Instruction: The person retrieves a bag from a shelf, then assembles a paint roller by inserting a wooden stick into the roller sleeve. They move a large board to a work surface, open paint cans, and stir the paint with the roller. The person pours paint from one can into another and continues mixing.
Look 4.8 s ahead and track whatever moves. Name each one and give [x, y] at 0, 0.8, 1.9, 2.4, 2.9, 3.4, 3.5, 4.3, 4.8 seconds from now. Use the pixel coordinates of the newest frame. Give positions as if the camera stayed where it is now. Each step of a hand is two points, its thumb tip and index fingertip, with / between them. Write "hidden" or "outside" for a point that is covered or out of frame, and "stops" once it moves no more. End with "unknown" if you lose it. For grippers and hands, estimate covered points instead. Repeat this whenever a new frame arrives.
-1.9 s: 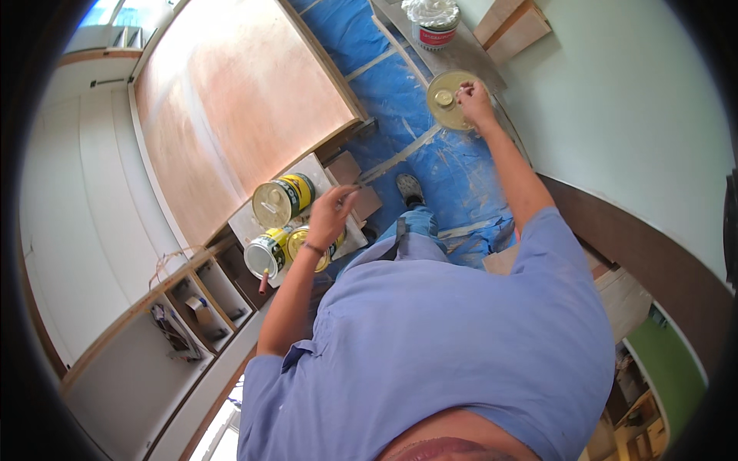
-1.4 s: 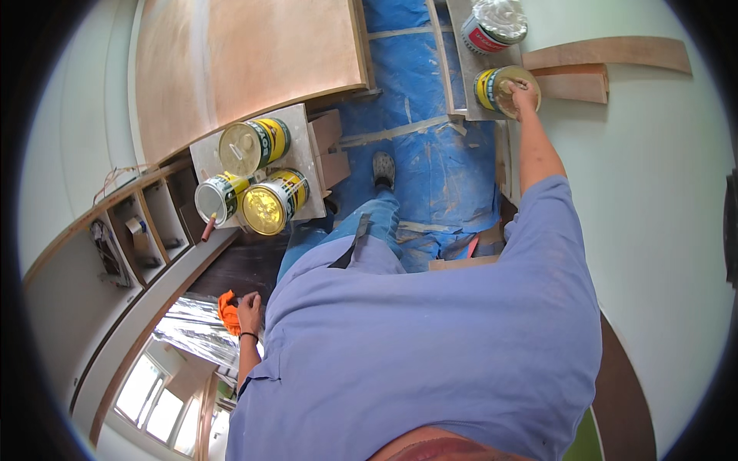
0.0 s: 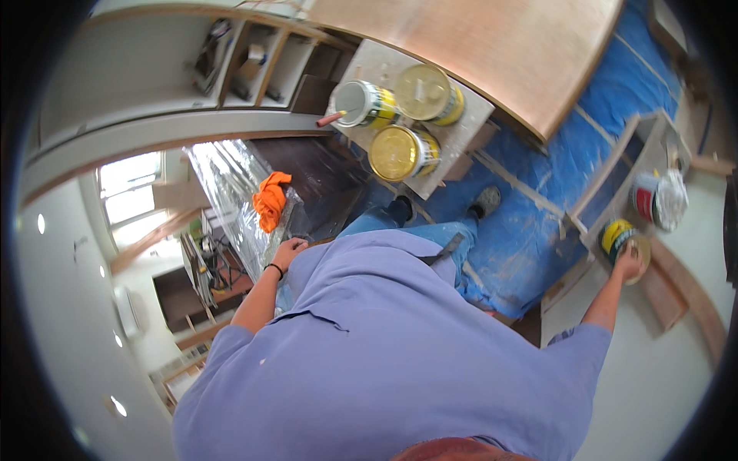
left hand: [306, 244]/[304, 244] [318, 252]/[318, 251] [354, 123]/[353, 127] [343, 123]/[342, 125] [340, 130]/[342, 130] [343, 126]/[346, 127] [342, 128]/[344, 130] [342, 125]/[343, 126] [338, 124]/[341, 125]
right hand: [628, 240]/[638, 248] [629, 240]/[636, 245] [429, 166]/[436, 150] [374, 146]/[373, 124] [369, 148]/[370, 123] [371, 153]/[374, 129] [372, 155]/[375, 132] stops

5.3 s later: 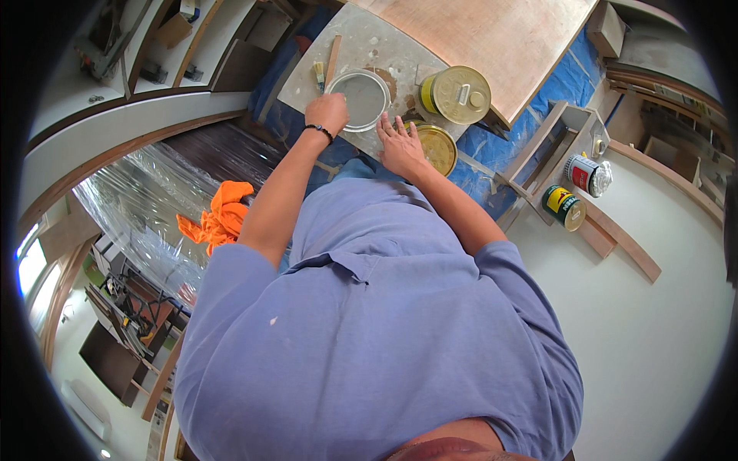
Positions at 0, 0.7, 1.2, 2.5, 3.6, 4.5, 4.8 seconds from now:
small paint roller with red and yellow handle: hidden hidden hidden [332, 123] [329, 132] stops
left hand: [342, 105]/[339, 107] [338, 111]/[336, 109] [336, 107]/[333, 108] [319, 155]/[321, 134] [320, 174]/[318, 152] stops

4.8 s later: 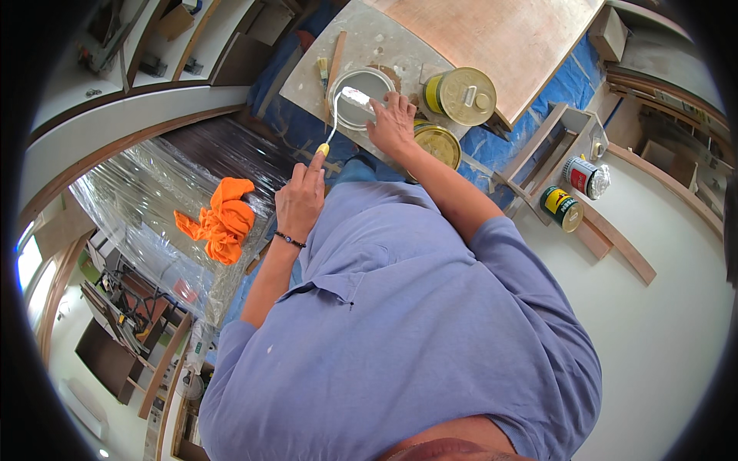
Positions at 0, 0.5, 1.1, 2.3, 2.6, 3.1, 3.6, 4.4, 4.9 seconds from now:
small paint roller with red and yellow handle: [331, 133] [330, 134] [329, 133] hidden hidden hidden hidden [340, 109] [340, 109]
left hand: [322, 174]/[321, 153] [319, 177]/[318, 154] [319, 175]/[318, 153] [347, 109]/[345, 111] [348, 98]/[344, 99] [344, 107]/[337, 109] [342, 108]/[340, 112] [422, 140]/[431, 132] [426, 138]/[432, 123]
right hand: [369, 123]/[371, 103] [368, 109]/[374, 101] [374, 111]/[378, 100] [420, 144]/[426, 121] [426, 161]/[444, 133] [404, 171]/[444, 130] [404, 169]/[445, 126] [428, 162]/[457, 155] [427, 146]/[447, 139]

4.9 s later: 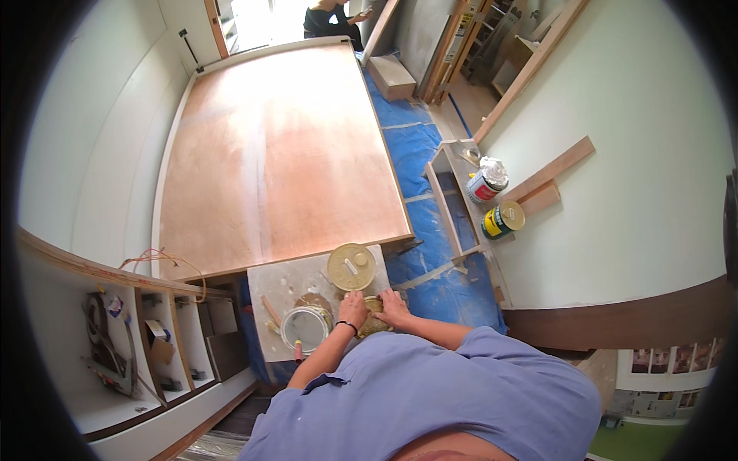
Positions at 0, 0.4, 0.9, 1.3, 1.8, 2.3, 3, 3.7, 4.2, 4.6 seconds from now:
round gold can lid with paint-coated underside: [372, 315] [371, 313] [371, 311] [372, 310] [373, 309] [375, 334] [395, 362] [347, 289] [350, 258] [349, 259]
left hand: [368, 310]/[361, 299] [366, 301]/[363, 298] [371, 300]/[367, 298] [372, 300]/[368, 295] [368, 303]/[364, 302] [369, 336]/[370, 333] [388, 380]/[392, 372] [351, 338]/[354, 329] [354, 344]/[345, 339] [350, 334]/[350, 336]
right hand: [372, 315]/[379, 297] [370, 316]/[367, 297] [368, 315]/[365, 295] [369, 314]/[368, 294] [377, 302]/[376, 294] [383, 329]/[381, 327] [416, 327]/[413, 333] [371, 273]/[364, 275] [371, 252]/[369, 249] [381, 257]/[379, 256]

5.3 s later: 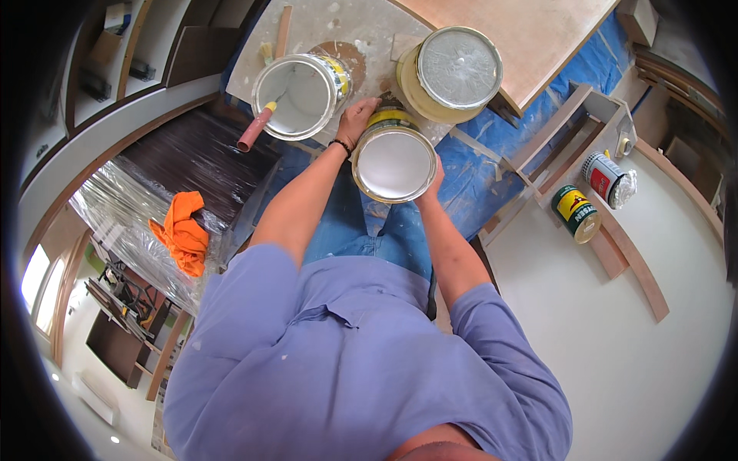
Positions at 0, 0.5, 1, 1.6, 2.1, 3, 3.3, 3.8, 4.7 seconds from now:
yellow and green can of white paint: [393, 156] [404, 166] [378, 189] [351, 154] [347, 156] [343, 159] [346, 154] [349, 148] [357, 143]
left hand: [373, 101]/[379, 100] [384, 118]/[383, 116] [350, 150]/[368, 141] [334, 148]/[364, 146] [337, 147]/[372, 156] [338, 151]/[378, 167] [339, 148]/[381, 166] [339, 143]/[382, 163] [342, 144]/[389, 168]
right hand: [421, 153]/[423, 145] [431, 147]/[423, 135] [420, 142]/[407, 139] [392, 110]/[384, 118] [388, 111]/[383, 123] [396, 112]/[393, 127] [397, 107]/[398, 119] [399, 100]/[407, 114] [410, 95]/[422, 112]

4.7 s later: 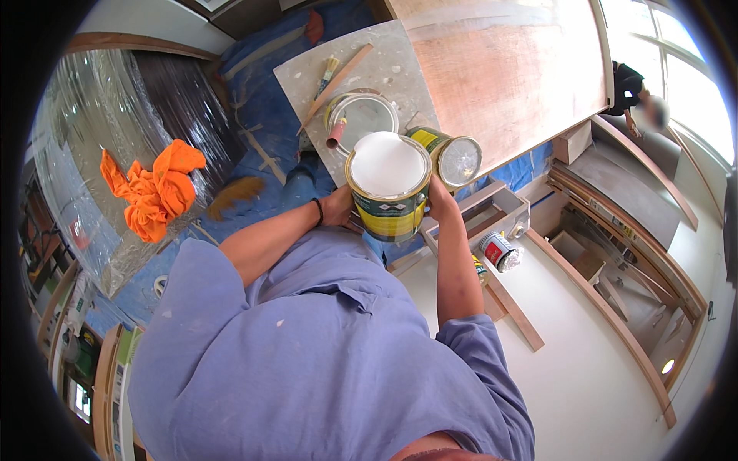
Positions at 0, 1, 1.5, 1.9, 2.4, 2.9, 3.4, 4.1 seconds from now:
left hand: [362, 176]/[379, 205] [365, 174]/[375, 188] [364, 172]/[374, 184] [361, 167]/[372, 180] [353, 168]/[361, 178] [352, 168]/[359, 177] [350, 167]/[357, 176] [347, 163]/[355, 168]
right hand: [422, 164]/[411, 174] [429, 170]/[414, 168] [427, 176]/[414, 168] [421, 176]/[410, 169] [411, 179]/[400, 173] [409, 182]/[398, 174] [406, 183]/[397, 172] [411, 180]/[399, 174]

